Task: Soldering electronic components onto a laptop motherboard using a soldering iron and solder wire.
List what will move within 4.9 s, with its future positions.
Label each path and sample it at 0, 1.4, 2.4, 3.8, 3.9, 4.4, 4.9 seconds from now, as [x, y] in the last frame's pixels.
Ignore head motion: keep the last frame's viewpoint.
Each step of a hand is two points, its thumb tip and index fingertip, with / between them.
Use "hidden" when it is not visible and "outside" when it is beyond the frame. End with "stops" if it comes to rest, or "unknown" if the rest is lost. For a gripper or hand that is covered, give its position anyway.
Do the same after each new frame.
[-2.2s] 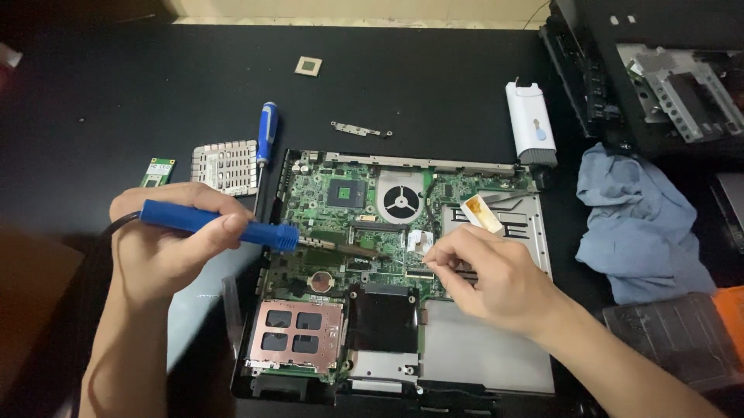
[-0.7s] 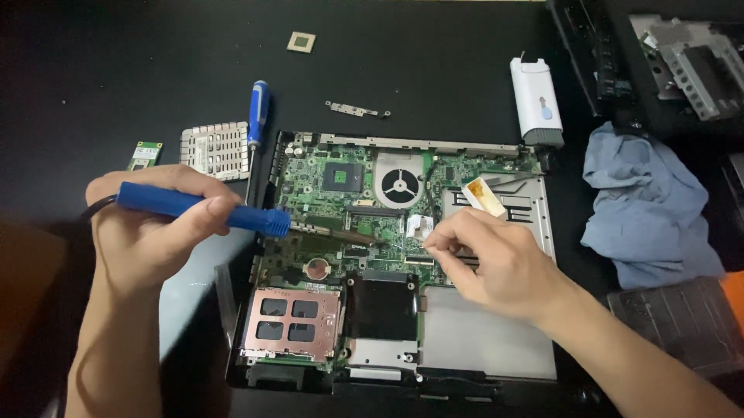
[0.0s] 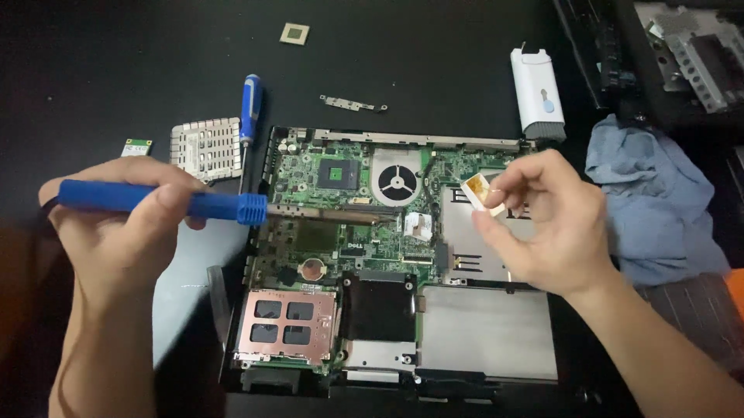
blue-handled soldering iron: [220, 206] [246, 215] [242, 215] stops
small white box of amber flux: [482, 195] [428, 225] [426, 221] stops
left hand: [189, 183]/[200, 192] [224, 190]/[230, 199] [215, 189]/[221, 202] [205, 187]/[214, 198] [202, 187]/[212, 197] [201, 184]/[210, 196] [208, 187]/[213, 199]
right hand: [472, 214]/[492, 196] [441, 233]/[454, 214] [437, 235]/[481, 201] [432, 235]/[476, 206] [432, 235]/[484, 210] [433, 233]/[481, 213] [431, 235]/[477, 214]

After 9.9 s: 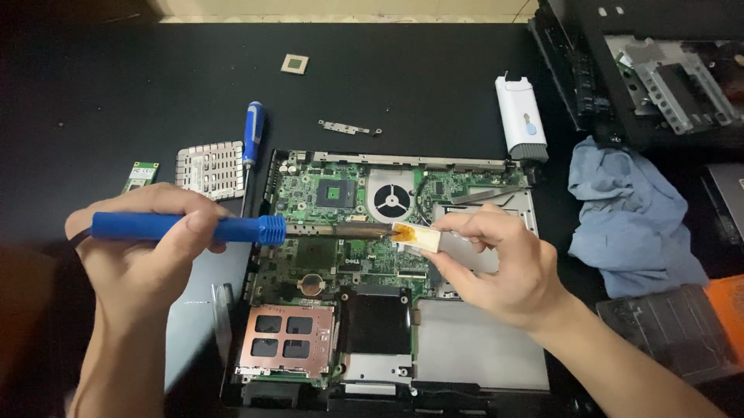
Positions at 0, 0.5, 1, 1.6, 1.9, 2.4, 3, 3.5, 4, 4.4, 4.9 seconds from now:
blue-handled soldering iron: [241, 229] [236, 228] [240, 230] [230, 228] [240, 229] [232, 228] [240, 229] [233, 229] [236, 229] [233, 228] [214, 224]
left hand: [213, 205]/[219, 217] [209, 206]/[216, 216] [212, 208]/[220, 218] [201, 205]/[207, 213] [214, 206]/[219, 216] [202, 203]/[211, 214] [212, 205]/[220, 216] [201, 203]/[211, 217] [210, 206]/[214, 219] [202, 204]/[210, 214] [180, 199]/[192, 208]
right hand: [425, 248]/[459, 227] [426, 251]/[462, 233] [424, 252]/[459, 229] [425, 250]/[460, 230] [425, 251]/[461, 228] [425, 250]/[461, 231] [425, 252]/[461, 230] [424, 251]/[460, 231] [426, 251]/[462, 229] [425, 252]/[460, 229] [436, 243]/[470, 217]

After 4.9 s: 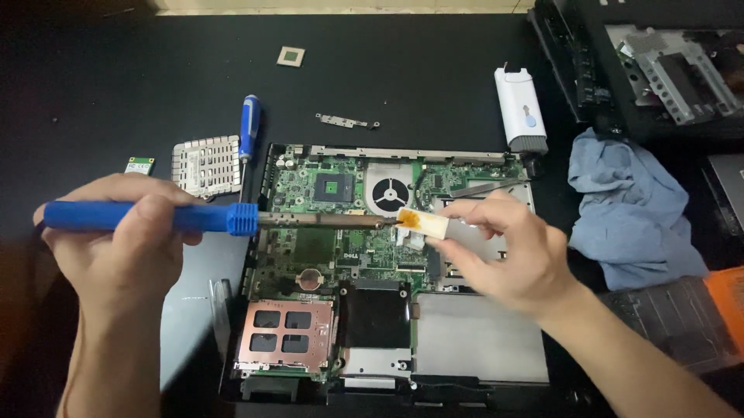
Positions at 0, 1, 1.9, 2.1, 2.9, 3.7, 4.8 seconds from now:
blue-handled soldering iron: [209, 218] [198, 220] [223, 231] [225, 232] [243, 235] stops
small white box of amber flux: [423, 222] [461, 219] stops
left hand: [174, 194]/[187, 203] [157, 194]/[170, 202] [200, 199]/[203, 213] [205, 200]/[209, 213] [230, 207]/[229, 226] [232, 206]/[229, 226] [237, 207]/[235, 225]
right hand: [434, 237]/[469, 210] [434, 258]/[431, 257] [417, 266]/[407, 268] [423, 257]/[402, 255] [422, 259]/[404, 247] [426, 256]/[408, 250] [427, 255]/[407, 249]

